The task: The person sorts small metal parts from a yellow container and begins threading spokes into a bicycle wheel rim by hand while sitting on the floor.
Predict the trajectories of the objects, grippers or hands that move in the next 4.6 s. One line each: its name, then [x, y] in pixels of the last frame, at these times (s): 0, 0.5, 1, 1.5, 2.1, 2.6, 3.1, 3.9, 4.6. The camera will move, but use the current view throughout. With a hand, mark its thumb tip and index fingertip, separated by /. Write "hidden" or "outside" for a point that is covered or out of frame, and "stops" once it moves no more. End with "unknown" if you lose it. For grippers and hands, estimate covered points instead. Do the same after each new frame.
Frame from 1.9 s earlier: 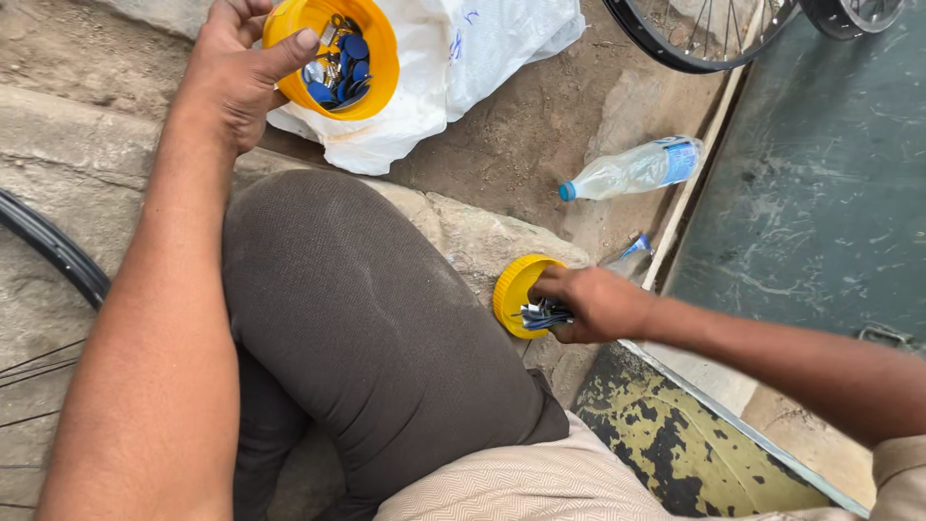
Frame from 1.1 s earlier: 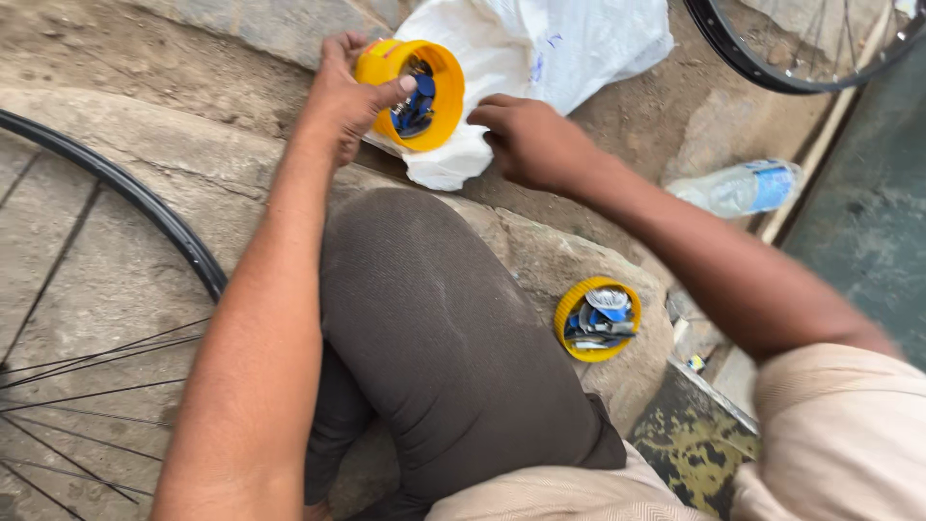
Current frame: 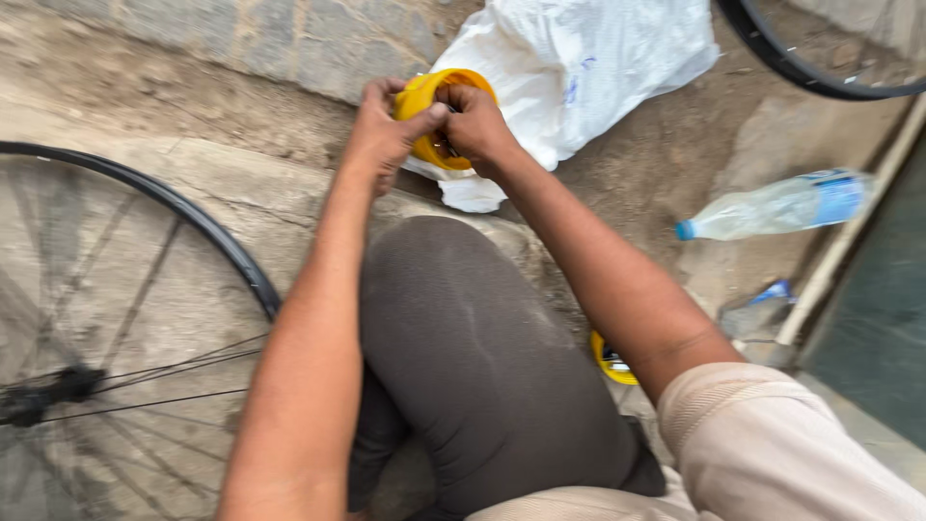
bunch of blue tire patches: hidden [440, 130] [433, 139] [434, 141] [444, 127] [453, 114] [479, 94] [452, 131] [432, 158]
right hand: [431, 113]/[422, 111] [453, 96]/[441, 95] [446, 138]/[433, 96] [441, 139]/[438, 115] [452, 153]/[449, 148] [454, 123]/[444, 113] [475, 104]/[470, 91] [459, 135]/[472, 137] [474, 139]/[467, 135]

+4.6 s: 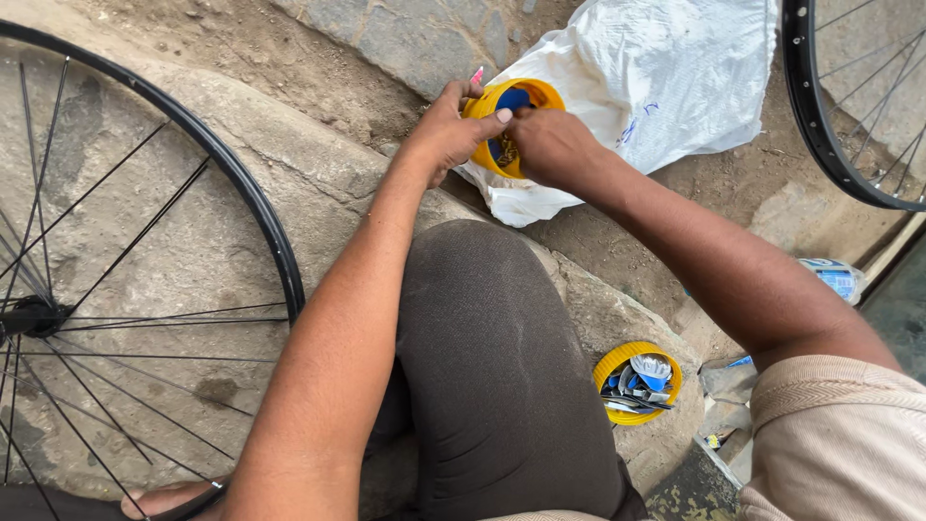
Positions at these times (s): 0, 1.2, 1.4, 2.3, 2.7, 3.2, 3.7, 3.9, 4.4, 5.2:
yellow plastic container: [515, 126] [517, 141] [503, 161] [441, 165] stops
handful of silver spoke nipples: hidden hidden hidden [531, 168] [460, 295] outside outside outside outside outside
left hand: [509, 115]/[477, 88] [521, 126]/[472, 85] [517, 127]/[470, 81] [445, 76]/[440, 74] [408, 220]/[462, 223] [194, 507]/[243, 499] outside outside outside outside
right hand: [528, 150]/[521, 144] [509, 167]/[506, 167] [480, 164]/[467, 159] [569, 117]/[514, 138] [531, 243]/[440, 277] outside outside outside outside outside

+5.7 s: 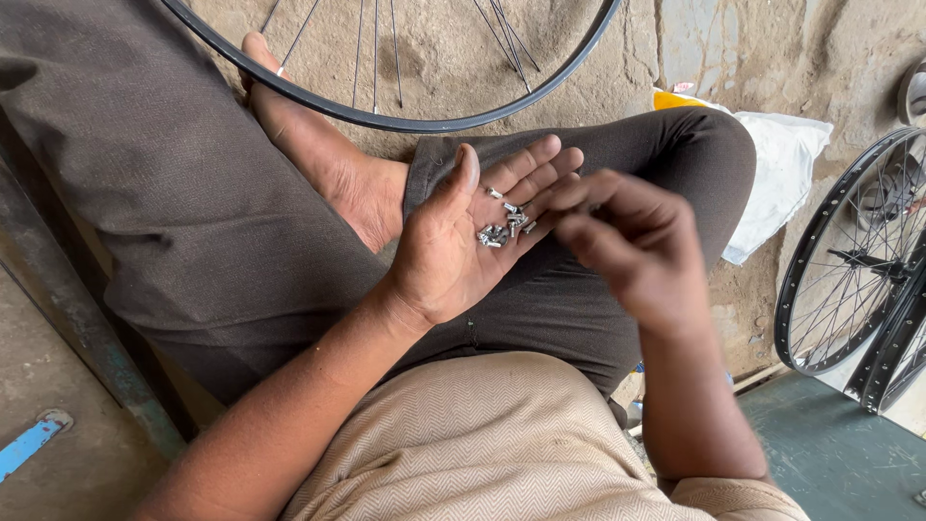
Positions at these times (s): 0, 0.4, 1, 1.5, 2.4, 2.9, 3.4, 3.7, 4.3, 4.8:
handful of silver spoke nipples: [502, 227] [504, 227] [506, 226] [503, 228] [509, 237] [503, 242] [498, 248] [495, 244] [474, 217] [463, 220]
handful of silver spoke nipples: hidden [559, 196] [587, 203] [610, 210] [684, 189] [727, 178] [694, 173] [676, 170] [645, 166] [678, 169]
left hand: [461, 147]/[559, 144] [464, 146]/[561, 144] [465, 156]/[564, 140] [455, 148]/[560, 140] [469, 154]/[570, 156] [460, 152]/[568, 155] [468, 153]/[566, 165] [475, 153]/[564, 166] [463, 141]/[526, 157] [474, 167]/[510, 156]
right hand: [564, 226]/[556, 204] [569, 202]/[568, 198] [523, 233]/[538, 208] [607, 224]/[608, 197] [528, 245]/[536, 229] [760, 169]/[739, 148] [523, 238]/[524, 213] [526, 234]/[531, 228] [688, 144]/[655, 126] [725, 135]/[694, 120]

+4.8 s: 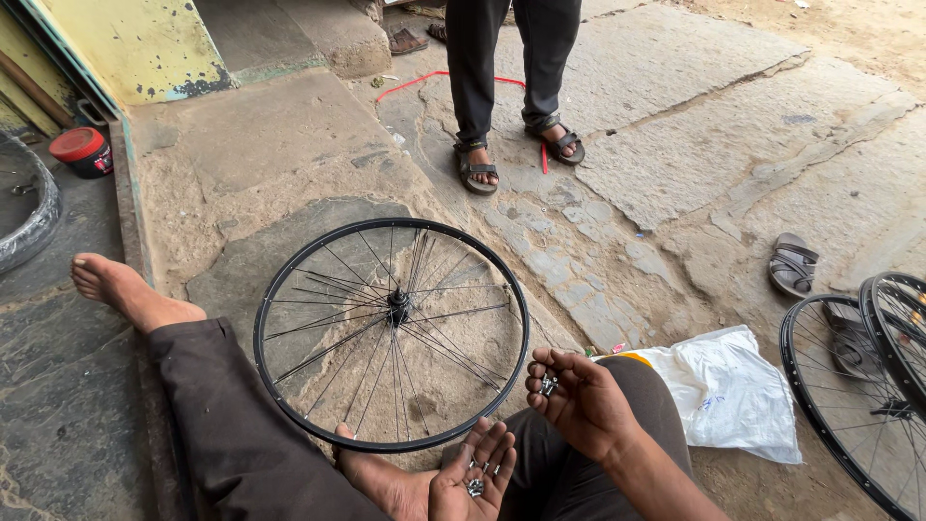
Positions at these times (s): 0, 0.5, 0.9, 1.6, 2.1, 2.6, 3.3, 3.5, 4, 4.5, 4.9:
handful of silver spoke nipples: [475, 485] [474, 481] [485, 485] [487, 493] [495, 473] [486, 486] [482, 474] [478, 466] [485, 474] stops
handful of silver spoke nipples: [548, 384] [553, 377] [588, 354] hidden hidden hidden hidden hidden hidden hidden [535, 454]
left hand: [464, 442]/[485, 423] [467, 444]/[484, 422] [468, 438]/[496, 426] [451, 445]/[499, 426] [449, 445]/[500, 430] [442, 454]/[490, 430] stops
right hand: [556, 355]/[536, 358] [562, 347]/[544, 350] [593, 323]/[583, 339] [577, 361]/[567, 370] [492, 520]/[485, 504] [522, 452]/[509, 437] [480, 512]/[464, 490] [492, 507]/[484, 489] [517, 470]/[506, 457] [501, 464]/[500, 457] [544, 428]/[532, 443]

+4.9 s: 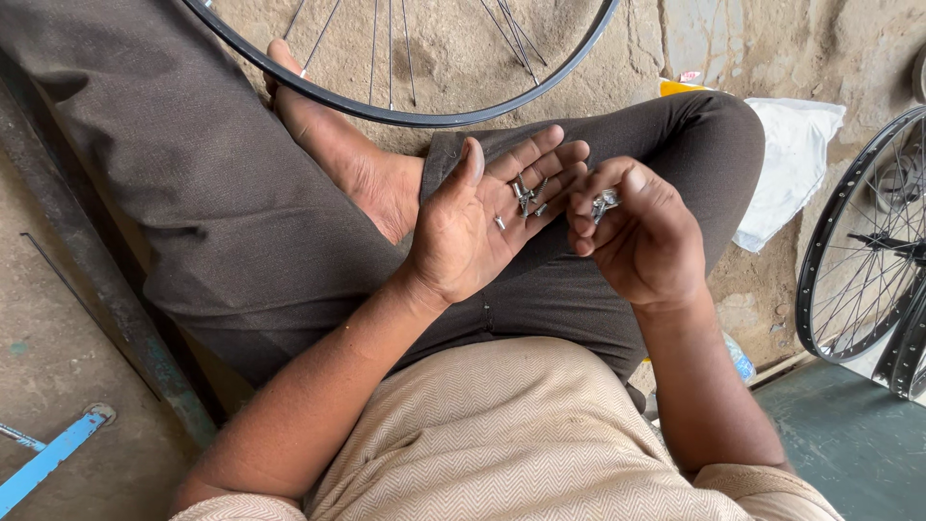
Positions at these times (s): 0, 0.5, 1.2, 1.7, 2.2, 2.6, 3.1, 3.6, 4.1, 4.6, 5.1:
handful of silver spoke nipples: [524, 198] [521, 210] [460, 203] [403, 202] [394, 204] [373, 189] [386, 165] [401, 134] [423, 92] [631, 234] [656, 136]
handful of silver spoke nipples: [603, 203] hidden hidden hidden [557, 226] hidden hidden hidden hidden hidden [552, 293]
left hand: [466, 136]/[562, 133] [465, 139]/[565, 133] [469, 150]/[543, 160] [441, 201]/[456, 183] [431, 198]/[449, 186] [418, 167]/[431, 167] [431, 151]/[443, 156] [412, 130]/[425, 139] [531, 70]/[545, 70] [807, 250]/[808, 266] [785, 147]/[778, 161]
right hand: [639, 175]/[608, 187] [536, 237]/[530, 203] [518, 260]/[515, 232] [545, 213]/[533, 200] [566, 192]/[542, 207] [534, 219]/[521, 207] [538, 214]/[523, 210] [530, 231]/[516, 239] [515, 236]/[497, 239] [502, 261]/[487, 258] [556, 298]/[532, 299]

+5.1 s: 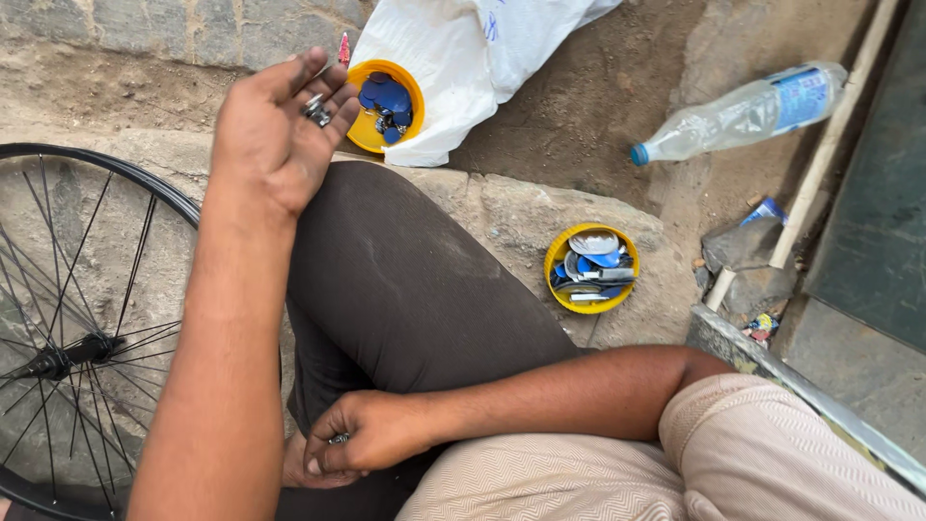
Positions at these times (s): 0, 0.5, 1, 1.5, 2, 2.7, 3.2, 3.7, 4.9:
bunch of blue tire patches: [385, 101] [385, 101] [385, 101] [385, 101] [385, 101] hidden hidden hidden [331, 103]
handful of silver spoke nipples: [315, 110] [377, 78] [411, 71] [427, 80] [427, 80] [427, 80] [427, 80] [427, 80] hidden
handful of silver spoke nipples: [337, 439] [350, 451] [350, 446] [319, 393] [279, 323] [258, 316] [256, 314] stops
left hand: [290, 57]/[319, 58] [358, 18]/[375, 33] [376, 1]/[404, 22] [268, 231]/[332, 219] [242, 301]/[276, 298] [224, 295]/[259, 287] [225, 292]/[261, 280] [225, 292]/[261, 266] [218, 291]/[254, 272]
right hand: [318, 470]/[317, 477] [328, 483]/[327, 491] [330, 477]/[330, 487] [346, 277]/[326, 281] [356, 108]/[344, 96] [349, 123]/[349, 114] [353, 122]/[352, 111] [354, 109]/[358, 108] [335, 97]/[320, 93]

